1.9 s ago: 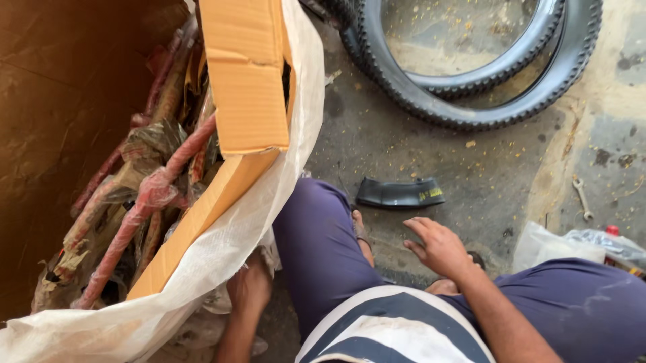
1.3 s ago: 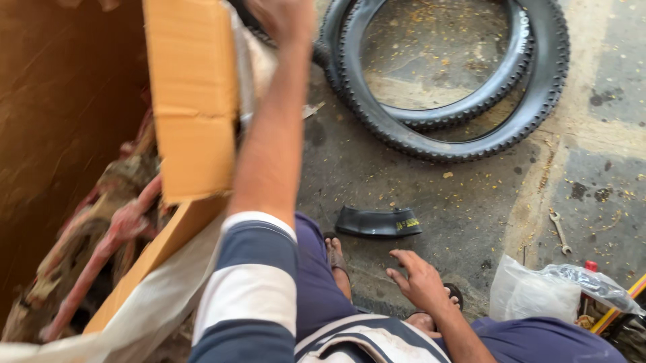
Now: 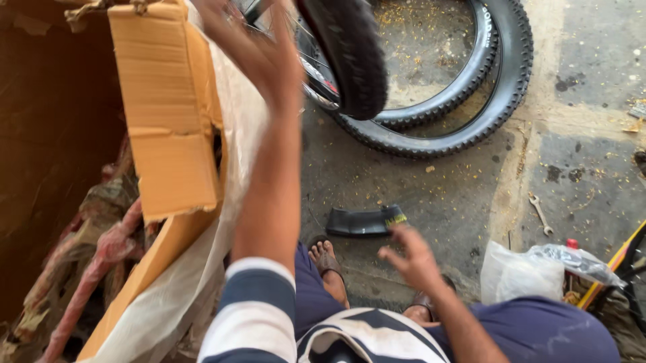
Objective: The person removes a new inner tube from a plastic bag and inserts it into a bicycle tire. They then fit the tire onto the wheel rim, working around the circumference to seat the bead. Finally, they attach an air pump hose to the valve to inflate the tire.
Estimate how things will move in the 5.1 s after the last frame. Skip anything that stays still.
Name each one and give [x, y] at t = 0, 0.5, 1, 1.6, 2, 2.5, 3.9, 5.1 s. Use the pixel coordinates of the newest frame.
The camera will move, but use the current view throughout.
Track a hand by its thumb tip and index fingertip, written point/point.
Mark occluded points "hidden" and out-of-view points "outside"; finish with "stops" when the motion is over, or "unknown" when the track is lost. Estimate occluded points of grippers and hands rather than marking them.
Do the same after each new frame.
spoked bicycle wheel with fat tire: [323, 45] [449, 112] [564, 173] [447, 164] [441, 169] [435, 181] [453, 258] [453, 258]
black rubber inner tube: [365, 221] [365, 221] [365, 221] [365, 221] [365, 221] [365, 221] [345, 272] [406, 272]
right hand: [385, 251]/[396, 226] [424, 204]/[463, 170] [486, 218]/[516, 207] [497, 258]/[503, 244] [513, 261]/[521, 246] [473, 267]/[466, 238] [388, 304]/[390, 259] [410, 304]/[399, 258]

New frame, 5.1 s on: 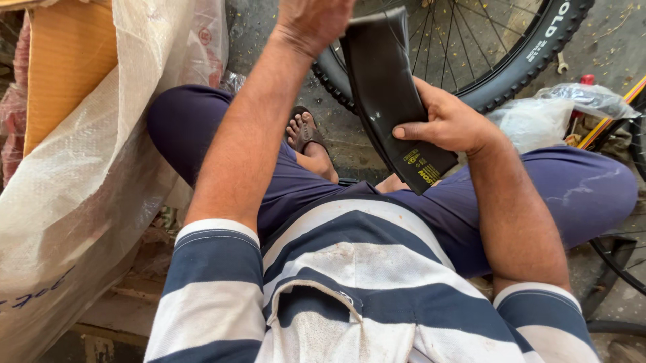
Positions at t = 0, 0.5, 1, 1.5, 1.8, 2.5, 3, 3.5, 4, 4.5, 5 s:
black rubber inner tube: [392, 101] [423, 72] [437, 58] [489, 48] [474, 51] [509, 54] [441, 51] [407, 47] [381, 65] [344, 40] [391, 77]
right hand: [395, 133]/[383, 85] [417, 101]/[414, 71] [445, 65]/[443, 45] [504, 43]/[493, 31] [481, 53]/[478, 38] [477, 75]/[479, 35] [402, 82]/[477, 31] [378, 90]/[446, 29] [378, 101]/[429, 31] [387, 99]/[443, 29] [446, 70]/[442, 31]

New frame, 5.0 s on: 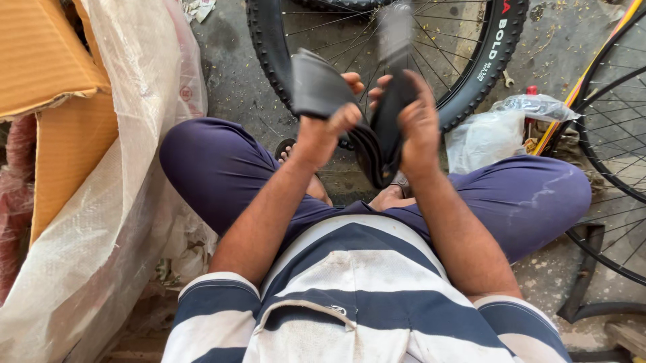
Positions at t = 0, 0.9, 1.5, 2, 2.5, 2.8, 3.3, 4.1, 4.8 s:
black rubber inner tube: [363, 116] [399, 104] [399, 117] [408, 103] [446, 63] [386, 97] [378, 98] [365, 89] [348, 99]
left hand: [348, 109]/[346, 86] [380, 121]/[349, 81] [389, 152]/[384, 115] unknown
right hand: [409, 109]/[401, 75] [430, 91]/[429, 86] [393, 145]/[373, 104] [417, 138]/[426, 97] [435, 91]/[455, 56] [386, 131]/[395, 96] [385, 139]/[392, 106] [351, 141]/[378, 86] [368, 114]/[366, 108]

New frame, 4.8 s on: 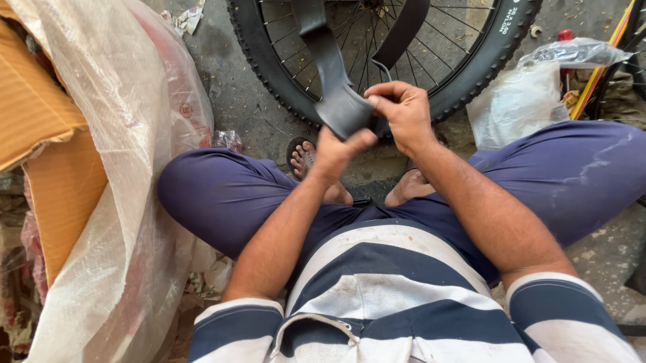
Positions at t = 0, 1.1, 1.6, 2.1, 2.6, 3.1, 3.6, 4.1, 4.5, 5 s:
black rubber inner tube: [346, 89] [346, 94] [349, 97] stops
left hand: [365, 130]/[354, 109] [364, 115]/[357, 118] [367, 119]/[358, 126] stops
right hand: [370, 101]/[368, 95] [370, 121]/[372, 114] [372, 122]/[373, 121] [378, 120]/[376, 118] [379, 122]/[379, 113] [378, 125]/[378, 114] [377, 121]/[378, 120] [378, 121]/[380, 119] [380, 127]/[381, 116] [378, 127]/[377, 117]

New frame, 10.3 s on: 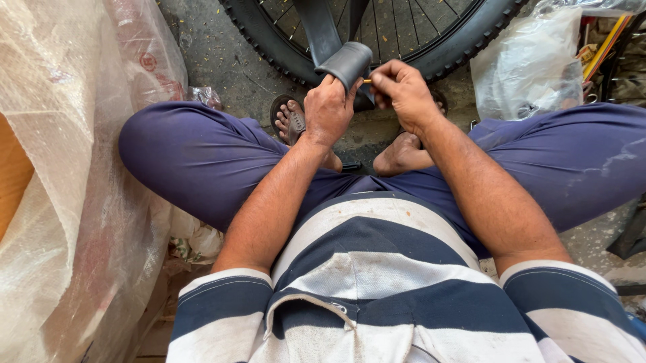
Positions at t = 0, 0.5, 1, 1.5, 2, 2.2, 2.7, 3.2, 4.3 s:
black rubber inner tube: [343, 56] [344, 54] [345, 67] [342, 59] [367, 80] [369, 90] [365, 112] stops
left hand: [360, 81]/[349, 81] [361, 79]/[349, 80] [335, 67]/[335, 60] [327, 59]/[334, 64] [338, 64]/[348, 71] [368, 93]/[352, 96] [367, 206]/[377, 191] [378, 205]/[374, 188] [353, 191]/[352, 185]
right hand: [374, 77]/[375, 75] [374, 76]/[373, 75] [444, 77]/[449, 72] [445, 95]/[460, 88] [390, 126]/[387, 117] [369, 174]/[367, 179] [398, 205]/[389, 198] [413, 140]/[411, 150] [376, 195]/[371, 193]

